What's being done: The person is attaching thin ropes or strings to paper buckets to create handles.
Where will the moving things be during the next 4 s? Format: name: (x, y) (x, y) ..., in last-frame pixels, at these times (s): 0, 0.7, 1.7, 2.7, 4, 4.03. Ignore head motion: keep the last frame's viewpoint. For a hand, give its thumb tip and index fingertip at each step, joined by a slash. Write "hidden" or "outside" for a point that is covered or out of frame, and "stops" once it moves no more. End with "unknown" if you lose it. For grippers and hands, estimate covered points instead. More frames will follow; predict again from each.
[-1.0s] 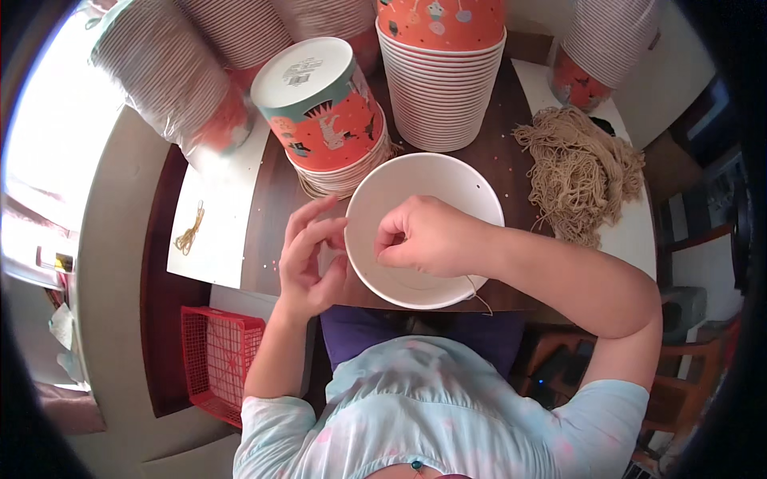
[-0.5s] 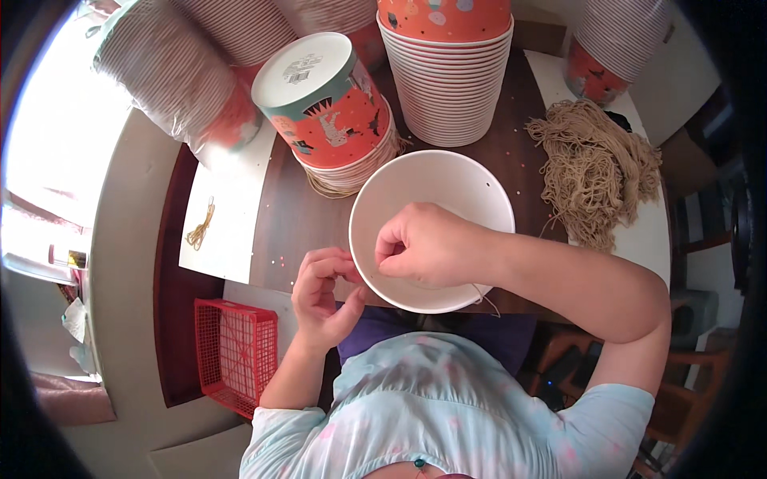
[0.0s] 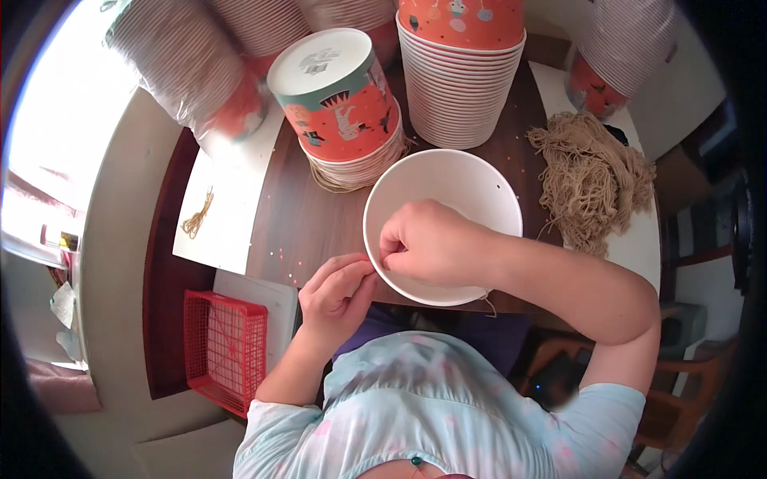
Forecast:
orange paper bucket with white interior: (443, 228) (438, 232) (421, 238) (432, 268) stops
thin tan string: (484, 298) (404, 277) (410, 253) (432, 279) (412, 295) (413, 294)
left hand: (372, 274)/(368, 263) (370, 275)/(372, 274) (389, 283)/(369, 247) (399, 295)/(412, 296) stops
right hand: (393, 262)/(395, 262) (408, 310)/(398, 242) (424, 246)/(423, 248) (451, 274)/(457, 267) (426, 296)/(420, 295) (427, 294)/(419, 295)

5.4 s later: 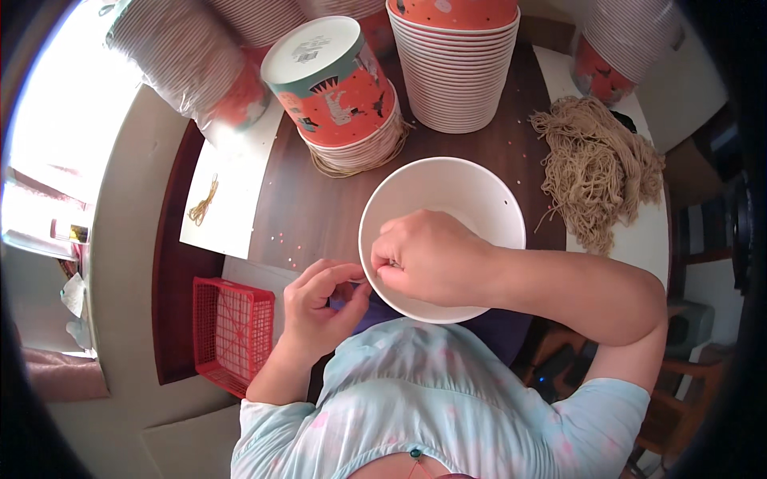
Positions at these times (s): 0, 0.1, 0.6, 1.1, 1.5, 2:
orange paper bucket with white interior: (442, 239) (444, 240) (446, 215) (452, 186) (454, 195) (454, 195)
thin tan string: (391, 263) (391, 266) (411, 253) (374, 253) (406, 268) (427, 259)
left hand: (363, 288)/(362, 271) (368, 286)/(366, 271) (384, 257)/(374, 258) (360, 269)/(360, 272) (393, 289)/(394, 278) (410, 247)/(430, 247)
right hand: (389, 268)/(389, 270) (389, 269)/(387, 271) (415, 298)/(408, 241) (444, 246)/(448, 218) (403, 266)/(393, 246) (413, 289)/(407, 275)

